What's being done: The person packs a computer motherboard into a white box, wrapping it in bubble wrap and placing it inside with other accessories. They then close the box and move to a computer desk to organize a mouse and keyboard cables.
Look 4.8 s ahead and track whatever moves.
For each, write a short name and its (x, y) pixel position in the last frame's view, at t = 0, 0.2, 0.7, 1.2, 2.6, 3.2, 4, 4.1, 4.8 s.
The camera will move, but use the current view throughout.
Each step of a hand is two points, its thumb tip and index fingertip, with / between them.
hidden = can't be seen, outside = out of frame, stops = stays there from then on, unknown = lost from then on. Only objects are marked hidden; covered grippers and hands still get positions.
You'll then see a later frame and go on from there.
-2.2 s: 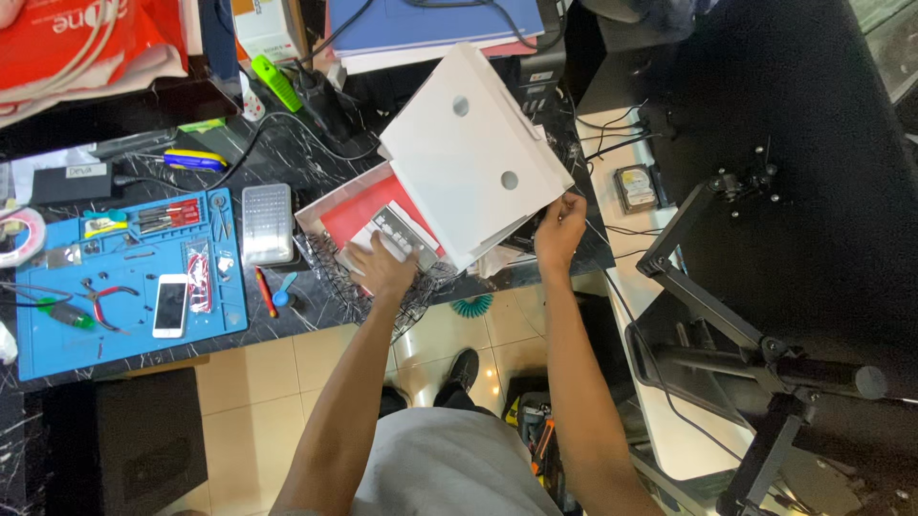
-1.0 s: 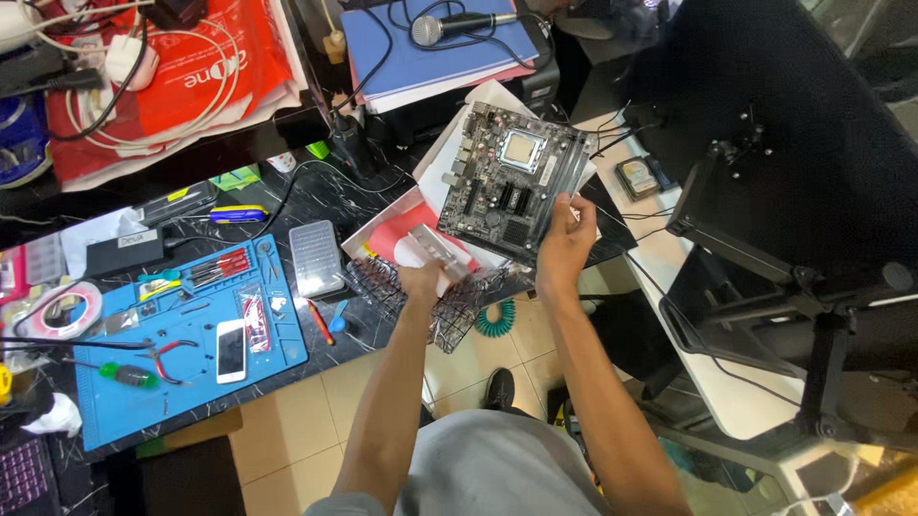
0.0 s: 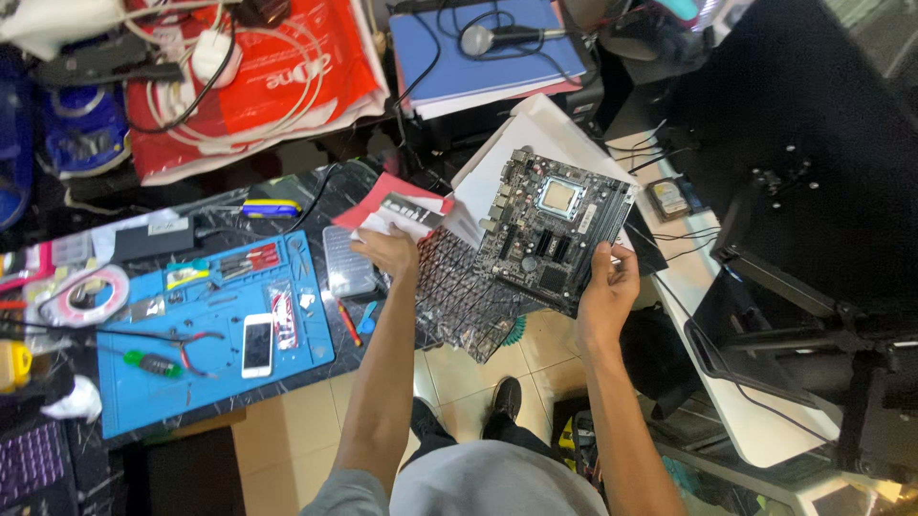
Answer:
black motherboard: (555, 229) (542, 231) (503, 232) (447, 250) (560, 262) (549, 267) (426, 269) (418, 271) (405, 284)
red foam sheet: (390, 204) (382, 207) (384, 220) (358, 224) (386, 212) (388, 219) (356, 284) (355, 289) (403, 354)
white paper sheet: (394, 222) (395, 230) (393, 231) (288, 300) (276, 317) stops
metal I/O shield plate: (412, 211) (407, 213) (380, 217) (380, 217) (395, 207) (400, 206) stops
left hand: (390, 227)/(354, 231) (387, 245)/(369, 238) (370, 225)/(367, 227) (277, 316)/(253, 328) (433, 237)/(400, 226) (395, 227)/(404, 229) (374, 314)/(362, 303) (376, 323)/(322, 304) (388, 349)/(374, 298)
right hand: (606, 260)/(602, 263) (592, 258)/(588, 259) (556, 252)/(553, 256) (501, 254)/(499, 259) (611, 280)/(605, 287) (597, 282)/(591, 289) (466, 252)/(464, 257) (455, 254)/(453, 261) (441, 265)/(438, 274)

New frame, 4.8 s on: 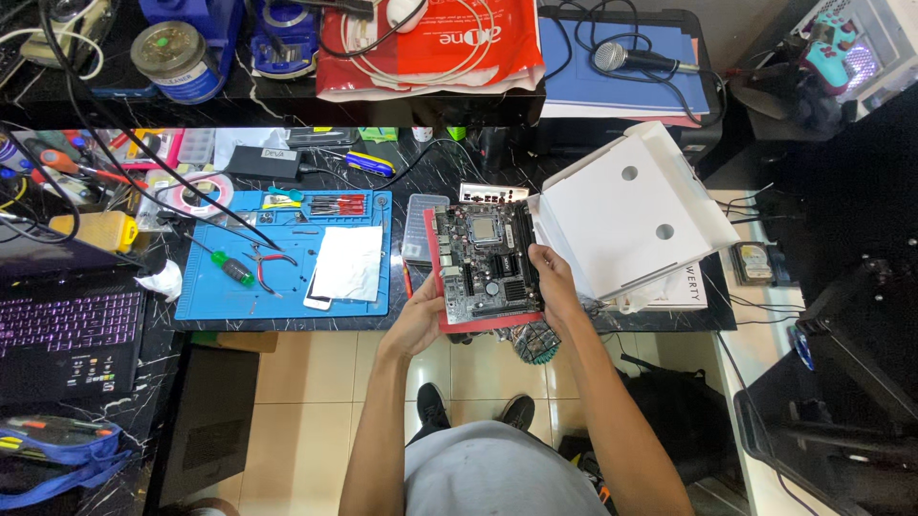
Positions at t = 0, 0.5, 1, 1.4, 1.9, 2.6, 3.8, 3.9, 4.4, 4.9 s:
black motherboard: (488, 261) (493, 259) (566, 306) (657, 332) (647, 347) (636, 360) (603, 323) (601, 324) stops
red foam sheet: (466, 324) (489, 322) (547, 365) (616, 383) (612, 400) (604, 414) (575, 383) stops
grid-patterned anti-static bag: (528, 338) (528, 338) (528, 338) (520, 267) (540, 280) (522, 291) (479, 256) (481, 261) (512, 278) (515, 269)
left hand: (454, 316)/(453, 266) (471, 270)/(460, 250) (523, 317)/(522, 293) (566, 357)/(559, 306) (544, 288)/(526, 270) (461, 263)/(468, 262) (440, 224)/(451, 246) (450, 233)/(458, 257) (480, 327)/(492, 324) (485, 276)/(497, 278)
right hand: (528, 253)/(521, 260) (534, 252)/(540, 251) (592, 280)/(601, 295) (718, 340)/(706, 330) (707, 351)/(698, 340) (692, 365)/(680, 351) (652, 306)/(654, 307) (652, 311)/(653, 309) (655, 327)/(646, 318) (650, 325)/(653, 326)

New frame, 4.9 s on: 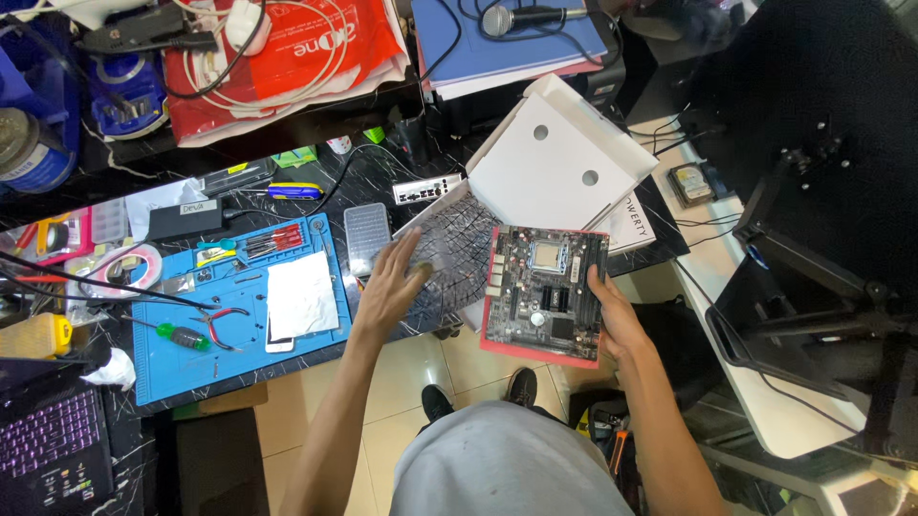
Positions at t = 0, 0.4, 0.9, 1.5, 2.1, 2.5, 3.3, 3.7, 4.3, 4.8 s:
black motherboard: (545, 291) (511, 335) (512, 311) (511, 327) (508, 349) (497, 364) (503, 343) (504, 351) (509, 320) (503, 300)
red foam sheet: (538, 354) (511, 412) (506, 388) (500, 396) (500, 402) (495, 426) (501, 399) (509, 395) (515, 376) (504, 357)
grid-patterned anti-static bag: (445, 261) (467, 244) (461, 252) (460, 246) (465, 249) (454, 243) (442, 245) (440, 237) (469, 220) (483, 213)
left hand: (423, 274)/(433, 273) (449, 236)/(448, 227) (454, 221)/(448, 221) (468, 277)/(475, 259) (486, 303)/(495, 284) (496, 287)/(500, 271) (493, 283)/(495, 264) (502, 291)/(506, 269) (467, 304)/(471, 289) (461, 319)/(467, 293)
right hand: (592, 276)/(600, 274) (548, 306)/(535, 308) (546, 288)/(569, 273) (534, 299)/(547, 285) (519, 314)/(543, 293) (500, 334)/(525, 284) (509, 309)/(532, 259) (502, 309)/(523, 261) (530, 310)/(526, 293) (534, 290)/(541, 280)

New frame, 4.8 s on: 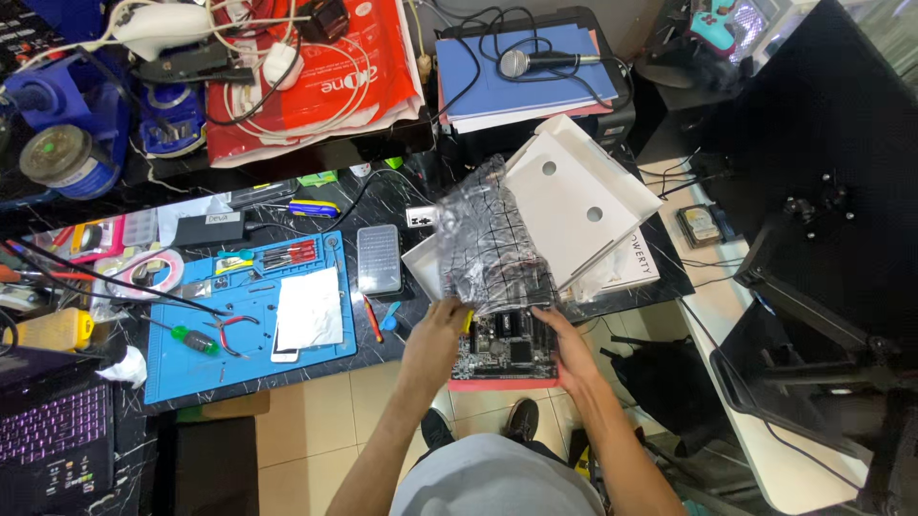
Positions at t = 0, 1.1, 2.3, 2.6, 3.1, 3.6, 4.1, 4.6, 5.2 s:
black motherboard: (505, 327) (479, 293) (475, 274) (473, 279) stops
red foam sheet: (502, 384) (511, 338) (498, 292) (503, 303) (509, 321) stops
grid-patterned anti-static bag: (491, 241) (438, 251) (473, 273) (474, 279) stops
open white cardboard box: (556, 212) (556, 212) (556, 212) (556, 212) (556, 212) (536, 225) (522, 218) (513, 230) (513, 230)
QWERTY motherboard box: (627, 262) (627, 262) (627, 262) (627, 262) (627, 262) (627, 262) (627, 262) (633, 254) (649, 273)
white plastic bag: (591, 280) (591, 280) (591, 280) (591, 280) (607, 268) (599, 250) (595, 242) (607, 239) (607, 239)
left hand: (463, 342)/(469, 317) (475, 331)/(494, 317) (508, 334)/(525, 314) (519, 319)/(526, 309) (563, 355)/(551, 334) (593, 275)/(562, 227) (587, 269)/(563, 231) (619, 303)/(621, 270) (625, 296)/(609, 265)
right hand: (536, 319)/(544, 310) (557, 294)/(510, 286) (498, 316)/(489, 304) (492, 323)/(499, 308) (610, 270)/(632, 277) (617, 237)/(609, 242) (618, 254)/(611, 250) (625, 270)/(663, 276) (661, 306)/(649, 315)

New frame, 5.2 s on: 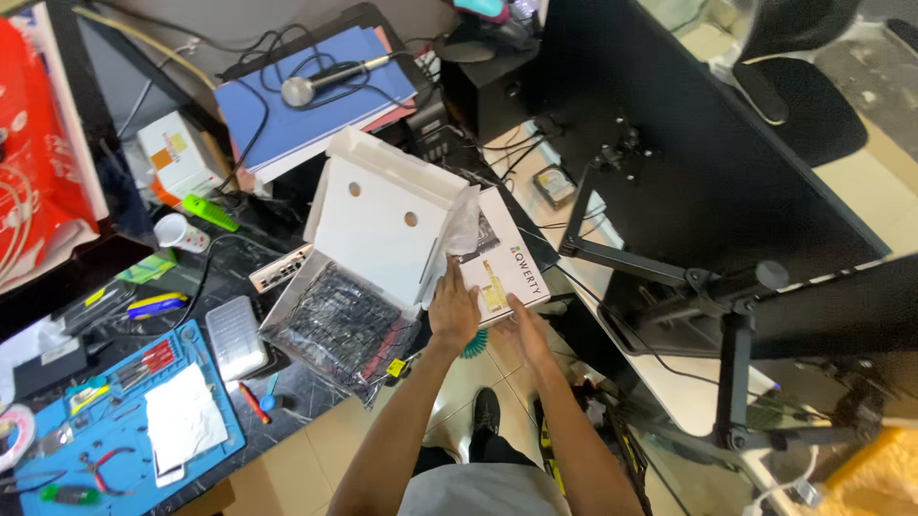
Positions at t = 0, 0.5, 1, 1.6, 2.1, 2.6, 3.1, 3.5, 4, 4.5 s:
QWERTY motherboard box: (495, 261) (531, 314) (549, 393) (481, 463) (305, 433) outside outside outside outside outside
left hand: (478, 292)/(456, 266) (473, 262)/(449, 247) (491, 313)/(487, 318) (409, 392)/(421, 389) outside/(179, 492) outside outside outside outside outside
right hand: (507, 293)/(510, 300) (563, 351)/(566, 352) (605, 448)/(590, 421) outside/(540, 488) (409, 382)/(387, 365) outside outside outside outside outside

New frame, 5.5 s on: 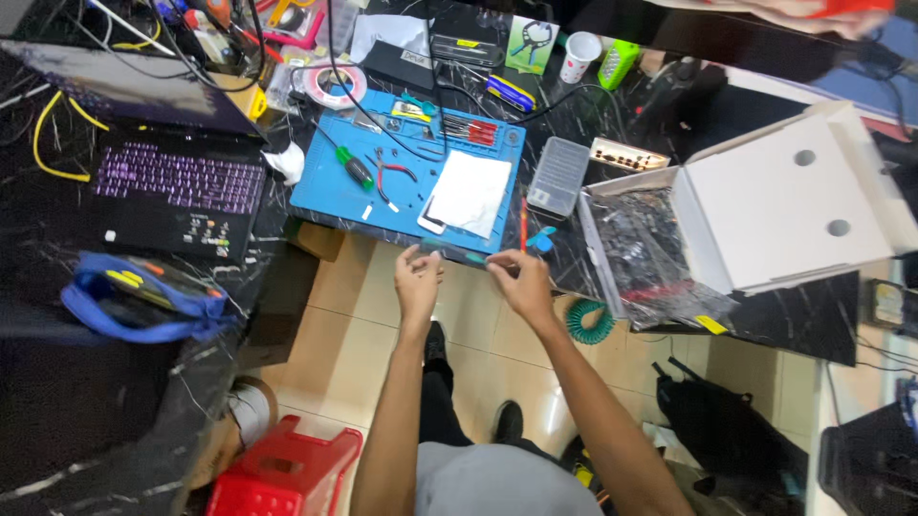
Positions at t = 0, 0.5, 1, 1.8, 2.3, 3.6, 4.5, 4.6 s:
black motherboard: (641, 251) (641, 251) (641, 251) (641, 251) (641, 251) (680, 260) hidden hidden
grid-patterned anti-static bag: (648, 258) (648, 258) (648, 258) (669, 251) (673, 248) (690, 260) (661, 253) hidden
open white cardboard box: (739, 222) (739, 222) (739, 222) (739, 222) (751, 221) (800, 219) stops
thin teal tool: (462, 257) (408, 142) (412, 154) (412, 154) (412, 154) (412, 154) (412, 154) hidden
white plastic bag: (826, 285) (826, 285) (826, 285) (826, 285) (826, 285) hidden (782, 344) (714, 334)
left hand: (438, 259)/(417, 252) (415, 218)/(408, 216) (462, 218)/(458, 221) (662, 345)/(683, 288) (642, 301)/(656, 293) (676, 273)/(688, 267) (663, 331)/(675, 317) (683, 323)/(653, 302)
right hand: (488, 271)/(486, 263) (424, 149)/(424, 143) (449, 181)/(457, 166) (731, 340)/(737, 304) (736, 293)/(727, 294) (795, 271)/(795, 283) (792, 362)/(780, 351) (740, 350)/(732, 339)

